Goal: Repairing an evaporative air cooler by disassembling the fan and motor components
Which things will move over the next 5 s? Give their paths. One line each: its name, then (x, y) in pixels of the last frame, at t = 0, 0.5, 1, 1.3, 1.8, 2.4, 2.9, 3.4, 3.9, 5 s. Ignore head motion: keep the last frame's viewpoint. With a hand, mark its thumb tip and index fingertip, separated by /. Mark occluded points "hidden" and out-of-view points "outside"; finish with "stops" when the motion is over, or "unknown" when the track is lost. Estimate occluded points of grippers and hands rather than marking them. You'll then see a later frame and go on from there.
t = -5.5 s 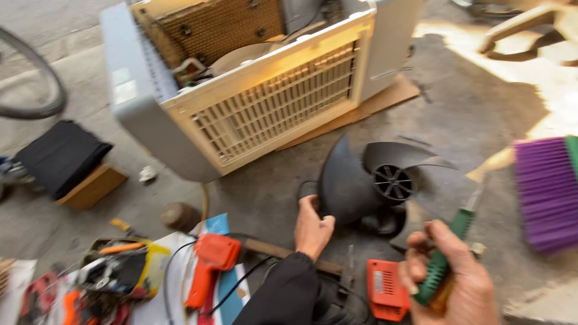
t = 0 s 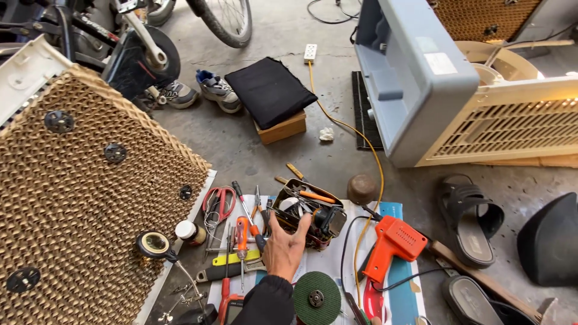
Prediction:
green utility knife: hidden hidden (354, 319) (352, 318) (357, 319) (368, 318) (362, 314) (358, 316) (355, 320) (352, 317)
metal tin of tools: (307, 212) (302, 215) (310, 232) stops
black and yellow flashlight: (327, 221) (327, 221) (327, 221) (327, 221) (306, 240) (249, 263) (237, 270) stops
left hand: (306, 217)/(268, 212) (284, 222)/(280, 229) (288, 216)/(291, 198) (315, 279)/(310, 245) (296, 269)/(285, 245) (255, 274)/(246, 264) (301, 252)/(295, 249) (300, 245)/(298, 247) (295, 232)/(285, 240) (298, 247)/(299, 254)

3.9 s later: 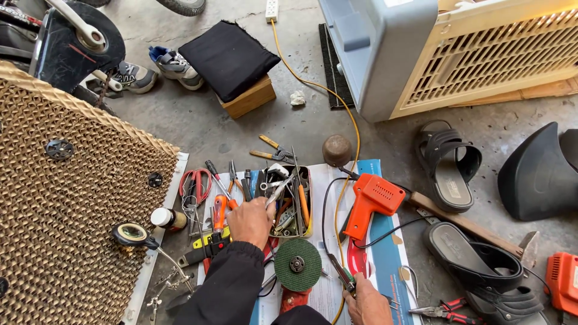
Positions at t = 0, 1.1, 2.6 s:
left hand: (272, 201)/(264, 210) (280, 215)/(282, 222) (294, 191)/(296, 200)

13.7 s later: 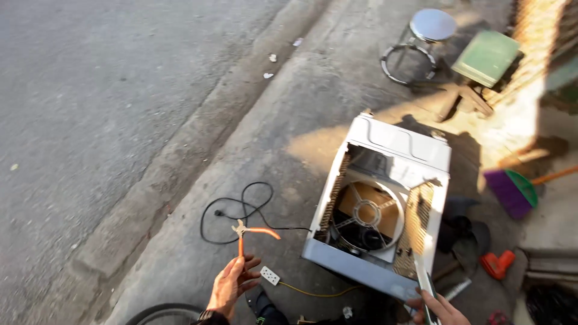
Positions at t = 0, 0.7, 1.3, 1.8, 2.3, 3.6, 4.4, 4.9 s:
green utility knife: (427, 291) (534, 289) outside outside outside hidden hidden hidden
orange-handled cutting pliers: (244, 234) (297, 223) (315, 216) (327, 210) (337, 206) (388, 249) (364, 213) (364, 215)
left hand: (241, 259)/(252, 257) (296, 251)/(303, 252) unknown
right hand: (424, 305)/(412, 291) (539, 289)/(526, 287) outside outside outside (386, 259)/(379, 240) (368, 218)/(369, 214) (368, 220)/(368, 214)

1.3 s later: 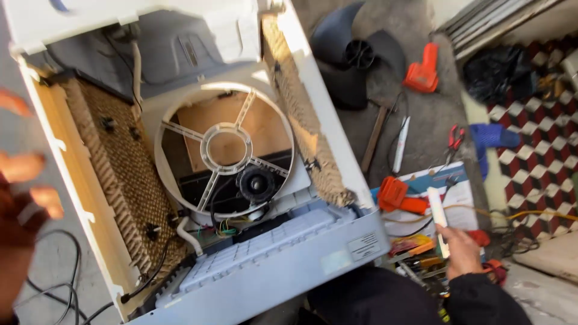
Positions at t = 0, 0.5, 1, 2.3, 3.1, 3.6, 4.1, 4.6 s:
green utility knife: (439, 221) (423, 215) (416, 220) hidden hidden hidden hidden hidden
orange-handled cutting pliers: outside (38, 290) (114, 215) outside (218, 155) (226, 154) (233, 150) (233, 148)
right hand: (437, 223)/(440, 225) (420, 217)/(433, 218) (422, 226)/(429, 213) outside (227, 159)/(226, 149) (235, 158)/(229, 148) (245, 155)/(233, 142) (242, 155)/(234, 140)

